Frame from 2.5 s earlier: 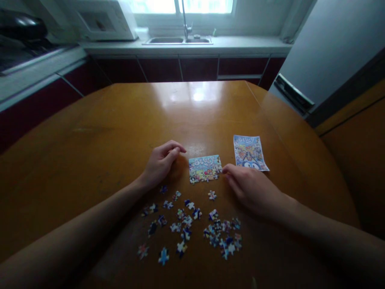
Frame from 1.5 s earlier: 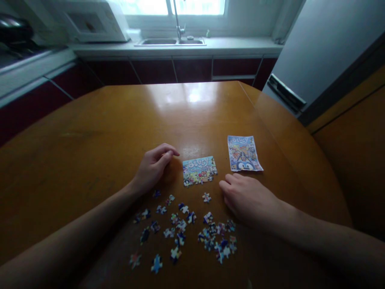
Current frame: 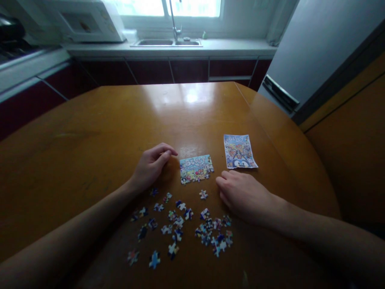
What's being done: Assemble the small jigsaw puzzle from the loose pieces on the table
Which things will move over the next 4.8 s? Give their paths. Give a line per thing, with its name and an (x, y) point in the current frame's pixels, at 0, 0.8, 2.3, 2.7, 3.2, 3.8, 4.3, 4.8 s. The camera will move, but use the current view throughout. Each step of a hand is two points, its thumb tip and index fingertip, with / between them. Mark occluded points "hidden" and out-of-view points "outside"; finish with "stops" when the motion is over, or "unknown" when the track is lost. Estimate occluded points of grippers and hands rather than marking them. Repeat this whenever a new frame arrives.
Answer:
left hand: (172, 152)/(176, 157) (172, 152)/(176, 157) (173, 155)/(178, 158) (174, 154)/(178, 158) (167, 152)/(172, 156) (161, 155)/(168, 155) (159, 157)/(165, 160) (176, 210)/(186, 203)
right hand: (223, 191)/(223, 193) (223, 191)/(223, 193) (221, 169)/(220, 172) (220, 173)/(218, 176) stops

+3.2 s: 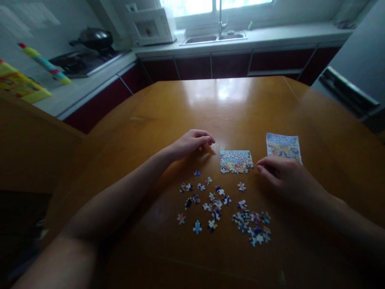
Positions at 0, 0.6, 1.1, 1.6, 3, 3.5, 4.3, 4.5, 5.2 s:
dark blue patterned jigsaw piece: (244, 226) (244, 226) (244, 226) (244, 226) (244, 219) (244, 176) (248, 169) stops
left hand: (211, 139)/(214, 144) (207, 141)/(211, 142) (205, 143)/(208, 147) (221, 189)/(228, 186) (245, 223)/(247, 219) (241, 177)/(243, 174) (234, 174)/(237, 172) (234, 173)/(237, 172) (236, 180)/(246, 174)
right hand: (260, 169)/(258, 173) (259, 168)/(257, 173) (259, 167)/(256, 171) (260, 167)/(259, 172) (258, 173)/(258, 177) (250, 180)/(248, 181) (254, 170)/(253, 177) (254, 169)/(252, 177) (256, 171)/(253, 177)

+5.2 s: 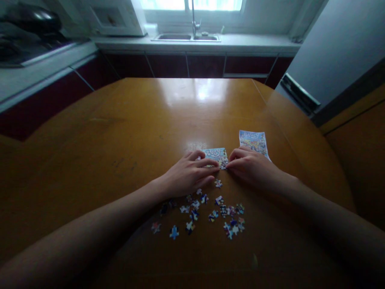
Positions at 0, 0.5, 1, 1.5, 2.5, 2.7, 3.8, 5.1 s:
left hand: (213, 179)/(222, 172) (213, 179)/(221, 172) (213, 179)/(221, 171) (213, 179)/(220, 171) (202, 159)/(207, 155) (202, 159)/(207, 157) (203, 163)/(203, 149) (195, 148)/(197, 146)
right hand: (231, 168)/(228, 174) (230, 168)/(225, 172) (234, 162)/(229, 164) (239, 161)/(229, 164) (231, 166)/(224, 170) (232, 165)/(224, 170) (229, 177)/(224, 182) (222, 204)/(224, 209)

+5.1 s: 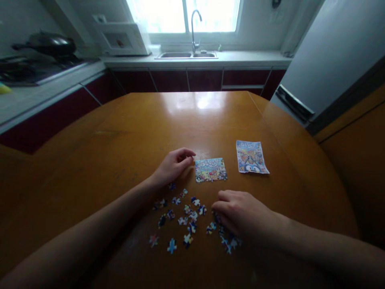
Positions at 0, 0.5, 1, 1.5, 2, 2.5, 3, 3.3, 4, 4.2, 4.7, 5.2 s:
left hand: (194, 159)/(196, 157) (189, 155)/(191, 154) (182, 173)/(178, 172) (175, 180)/(172, 180) (176, 182)/(172, 176) stops
right hand: (220, 215)/(222, 220) (219, 221)/(221, 226) (221, 211)/(224, 216) (220, 211)/(222, 215) (221, 211)/(222, 216) (220, 210)/(223, 216) (219, 210)/(221, 215) (220, 209)/(221, 216) (219, 209)/(220, 215) (219, 209)/(219, 215) (221, 204)/(217, 210) (223, 197)/(218, 201)

